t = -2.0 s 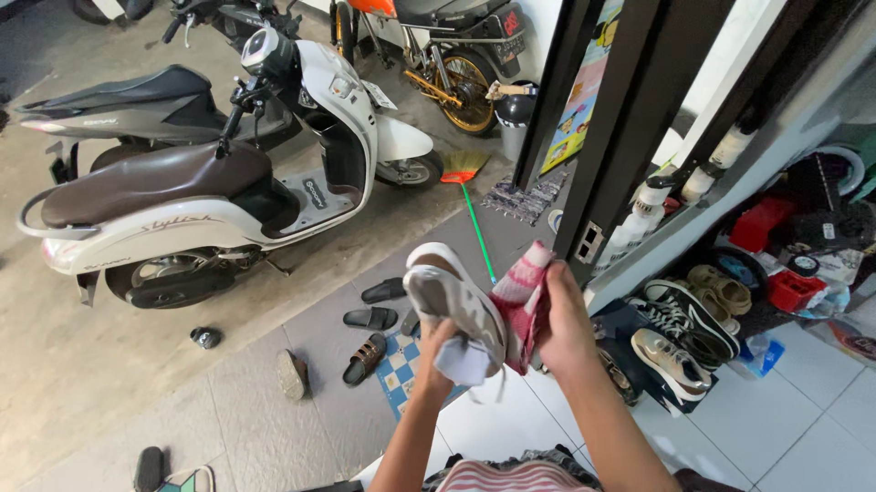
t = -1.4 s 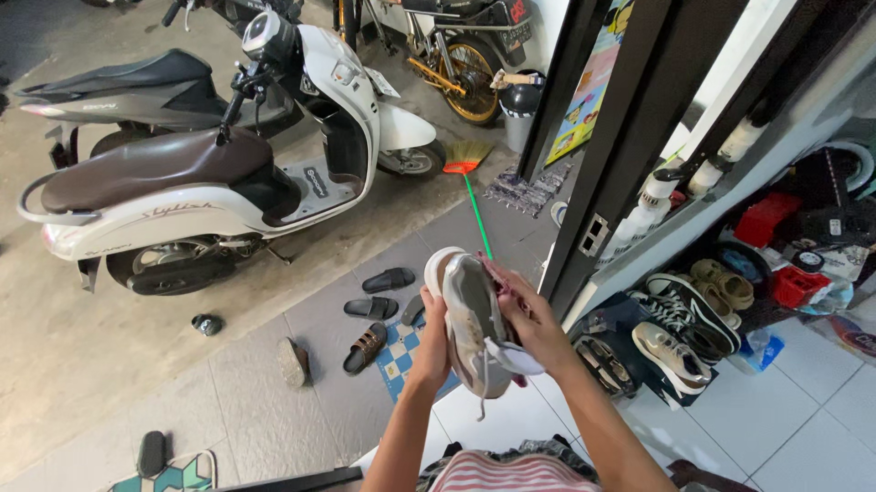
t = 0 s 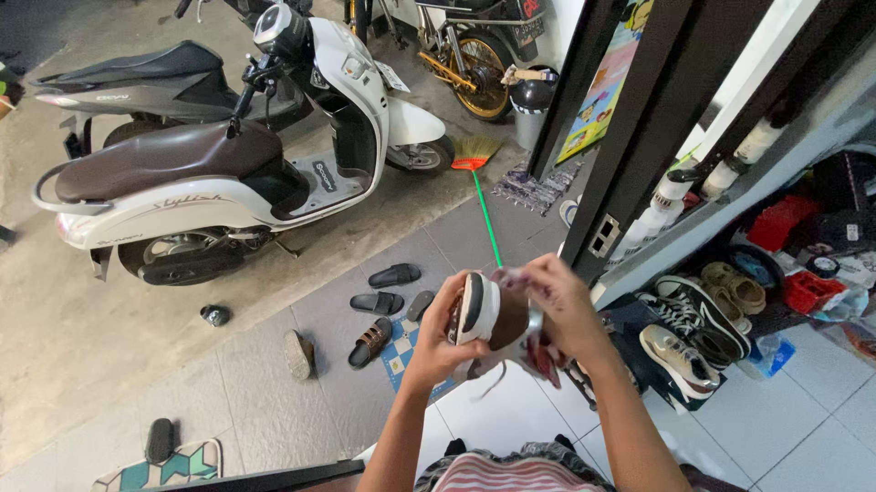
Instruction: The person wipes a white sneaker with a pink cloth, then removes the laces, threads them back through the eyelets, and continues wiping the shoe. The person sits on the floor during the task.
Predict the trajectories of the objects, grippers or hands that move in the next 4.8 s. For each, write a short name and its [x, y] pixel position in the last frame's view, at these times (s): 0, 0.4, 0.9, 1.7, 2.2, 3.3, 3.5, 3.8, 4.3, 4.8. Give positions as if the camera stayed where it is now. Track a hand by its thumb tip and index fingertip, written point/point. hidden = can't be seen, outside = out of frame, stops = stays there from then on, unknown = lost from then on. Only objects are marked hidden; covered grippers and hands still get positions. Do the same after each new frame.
white and brown sneaker: [490, 320] [462, 292] [438, 271] [433, 295] [440, 299] [436, 316] [443, 331] [431, 318] [443, 334] [444, 329]
pink checkered cloth: [537, 342] [508, 367] [464, 308] [484, 334] [494, 308] [478, 367] [492, 355] [471, 377] [490, 357] [511, 327]
left hand: [490, 351]/[473, 276] [474, 302]/[440, 256] [444, 286]/[412, 258] [373, 290]/[423, 258] [403, 299]/[455, 276] [410, 292]/[461, 269] [429, 303]/[465, 266] [410, 297]/[463, 263] [427, 292]/[456, 265] [403, 283]/[459, 275]
right hand: [516, 285]/[508, 267] [485, 317]/[489, 302] [464, 316]/[466, 296] [466, 358]/[456, 358] [481, 344]/[459, 336] [492, 358]/[467, 341] [491, 336]/[478, 310] [474, 377]/[462, 355] [496, 341]/[477, 318] [529, 308]/[513, 283]

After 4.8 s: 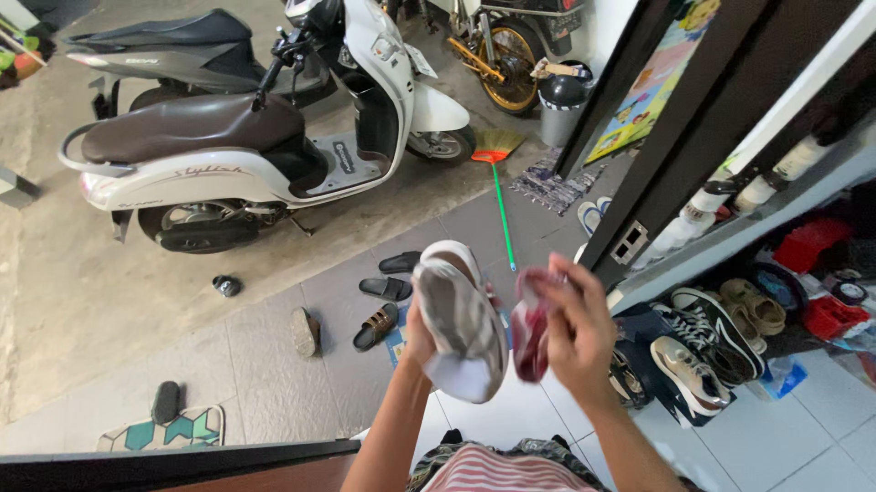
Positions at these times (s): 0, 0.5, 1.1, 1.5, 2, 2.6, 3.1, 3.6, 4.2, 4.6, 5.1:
white and brown sneaker: [458, 321] [483, 326] [480, 325] [492, 335] [499, 336] [476, 318] [482, 318] [502, 326] [492, 327] stops
pink checkered cloth: [530, 325] [518, 286] [511, 286] [510, 275] [521, 267] [557, 353] [494, 271] [536, 307] [537, 329] stops
left hand: [421, 271]/[478, 267] [433, 285]/[479, 279] [432, 291]/[471, 280] [448, 297]/[487, 287] [460, 293]/[503, 285] [430, 275]/[470, 252] [482, 296]/[480, 261] [486, 304]/[485, 268] [469, 295]/[489, 276] [471, 293]/[492, 276] [464, 293]/[486, 281]
right hand: [550, 307]/[535, 280] [529, 310]/[516, 280] [522, 317]/[512, 289] [528, 299]/[518, 269] [535, 288]/[528, 259] [552, 312]/[535, 285] [513, 295]/[507, 266] [543, 279]/[539, 268] [555, 312]/[547, 304] stops

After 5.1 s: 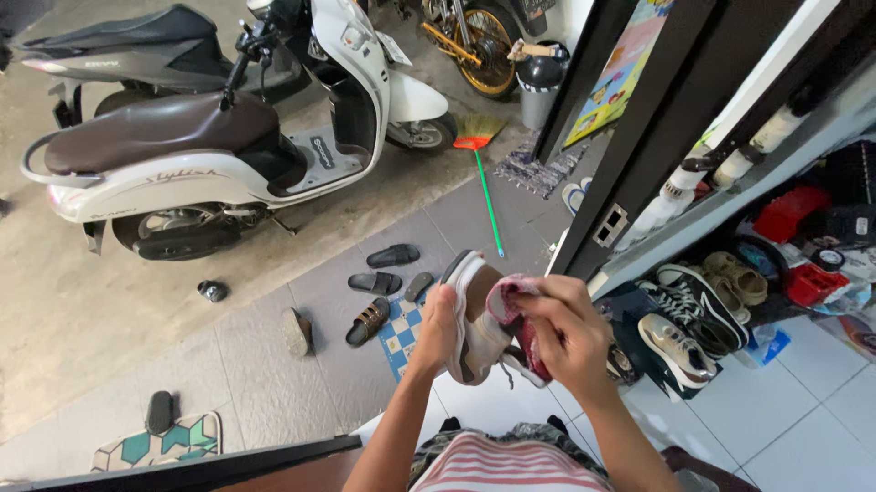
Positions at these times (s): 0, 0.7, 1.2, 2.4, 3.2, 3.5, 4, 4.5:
white and brown sneaker: [476, 318] [480, 306] [452, 265] [453, 237] [500, 228] [526, 218] [554, 225] [547, 229]
pink checkered cloth: [517, 317] [571, 296] [518, 320] [528, 291] [554, 228] [583, 224] [616, 231] [611, 230]
left hand: [446, 288]/[468, 274] [461, 290]/[459, 255] [445, 272]/[429, 250] [447, 255]/[438, 235] [530, 241]/[511, 209] [560, 241]/[531, 195] [599, 260]/[565, 196] [590, 258]/[556, 195]
right hand: [535, 303]/[530, 295] [582, 280]/[579, 257] [478, 323]/[474, 298] [488, 280]/[487, 268] [538, 271]/[555, 245] [557, 261]/[585, 241] [595, 260]/[610, 243] [593, 259]/[622, 236]

